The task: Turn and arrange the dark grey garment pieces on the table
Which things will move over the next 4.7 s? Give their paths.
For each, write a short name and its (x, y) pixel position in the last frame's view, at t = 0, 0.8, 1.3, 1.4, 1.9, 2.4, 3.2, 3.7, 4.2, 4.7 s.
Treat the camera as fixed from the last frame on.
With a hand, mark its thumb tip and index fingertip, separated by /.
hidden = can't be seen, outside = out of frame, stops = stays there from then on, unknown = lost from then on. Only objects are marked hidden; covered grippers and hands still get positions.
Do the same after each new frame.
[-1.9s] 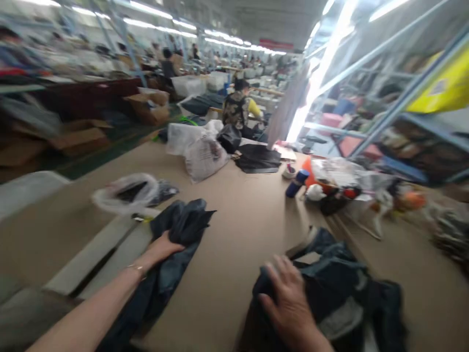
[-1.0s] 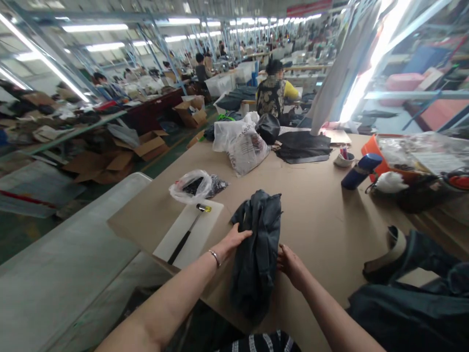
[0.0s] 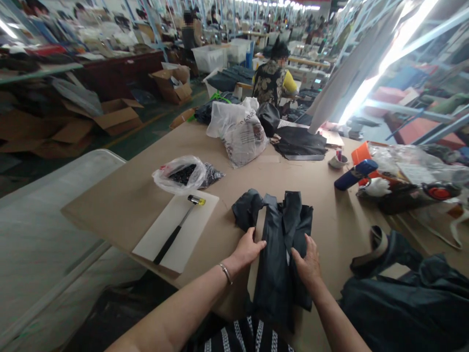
bundle of dark grey garment pieces: (280, 252) (283, 269) stops
dark grey garment piece: hidden (367, 293) (283, 288) (279, 288) (273, 297) (212, 289) outside (223, 263) (201, 242) (199, 229)
dark grey garment piece: hidden hidden hidden hidden hidden hidden hidden (305, 247) (309, 247) (292, 250)
left hand: (265, 243)/(261, 233) (279, 280)/(286, 278) (271, 242)/(271, 248) (268, 243)/(269, 247) (254, 329)/(277, 305) (200, 238)/(201, 239) (202, 254)/(218, 259) (207, 224)/(215, 215) (192, 206)/(190, 196) (290, 225)/(292, 210)
right hand: (294, 247)/(303, 235) (350, 241)/(359, 248) (270, 267)/(279, 268) (276, 262)/(278, 258) (294, 257)/(286, 249) (254, 255)/(264, 270) (226, 226)/(243, 243) (303, 229)/(301, 226) (304, 226)/(306, 225) (296, 244)/(294, 244)

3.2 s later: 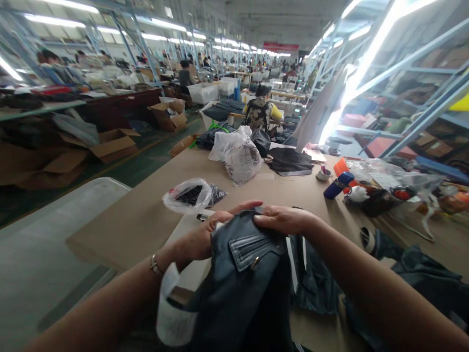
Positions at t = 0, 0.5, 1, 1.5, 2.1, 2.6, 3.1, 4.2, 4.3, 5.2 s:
dark grey garment piece: (245, 284) (248, 260) (218, 254) (222, 237) (222, 237) (222, 237) (222, 237) (222, 237) hidden hidden
dark grey garment piece: hidden (305, 252) (306, 254) (287, 249) (293, 265) (287, 252) (269, 255) (235, 278) (222, 255) (193, 261)
dark grey garment piece: hidden hidden hidden hidden hidden hidden hidden hidden (293, 258) (302, 253)
left hand: (247, 237)/(255, 242) (230, 231)/(233, 224) (208, 221)/(205, 213) (295, 225)/(295, 214) (303, 233)/(299, 230) (289, 260)/(302, 251) (254, 222)/(258, 225) (227, 219)/(232, 209) (207, 221)/(212, 214) (292, 241)/(293, 242)
right hand: (255, 223)/(265, 237) (305, 234)/(303, 232) (305, 232)/(306, 231) (301, 242)/(299, 243) (317, 240)/(305, 238) (319, 243)/(307, 242) (287, 276)/(301, 284) (246, 216)/(245, 219) (280, 230)/(279, 230) (307, 247)/(303, 249)

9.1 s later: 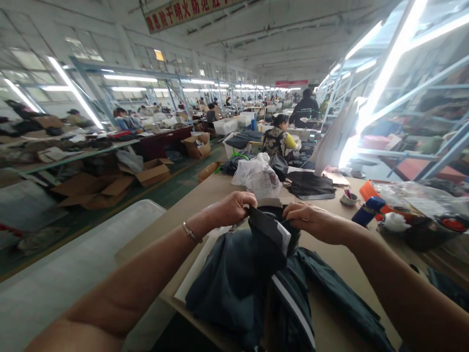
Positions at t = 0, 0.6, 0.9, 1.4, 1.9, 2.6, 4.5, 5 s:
dark grey garment piece: (260, 249) (291, 278) (239, 250) (239, 259) (240, 266) stops
dark grey garment piece: (341, 293) (341, 293) (341, 293) (334, 292) (334, 294) (317, 274) (285, 273) (284, 272)
left hand: (250, 216)/(252, 220) (263, 229)/(262, 229) (229, 237)/(232, 237) unknown
right hand: (288, 225)/(285, 231) (285, 221)/(281, 208) (336, 258)/(333, 256) (336, 288)/(335, 284) (342, 289)/(339, 287) (334, 272)/(329, 271) (296, 297)/(310, 284) (291, 229)/(294, 232)

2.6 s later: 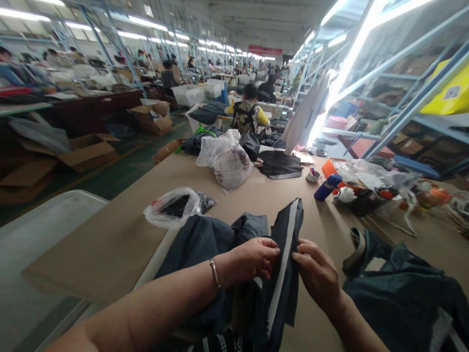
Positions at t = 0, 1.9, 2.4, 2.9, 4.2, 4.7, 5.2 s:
dark grey garment piece: (282, 269) (245, 280) (236, 308) (182, 302) (179, 306) stops
dark grey garment piece: hidden hidden hidden hidden (262, 260) (278, 259) (253, 262)
left hand: (286, 250)/(281, 252) (222, 236)/(226, 236) (234, 231)/(230, 233) (203, 228)/(207, 217) (262, 245)/(265, 246) (234, 259)/(244, 250) (216, 229)/(221, 235)
right hand: (298, 259)/(294, 260) (260, 292)/(275, 275) (255, 225)/(258, 227) (238, 218)/(234, 215) (265, 260)/(265, 252) (303, 249)/(280, 259) unknown

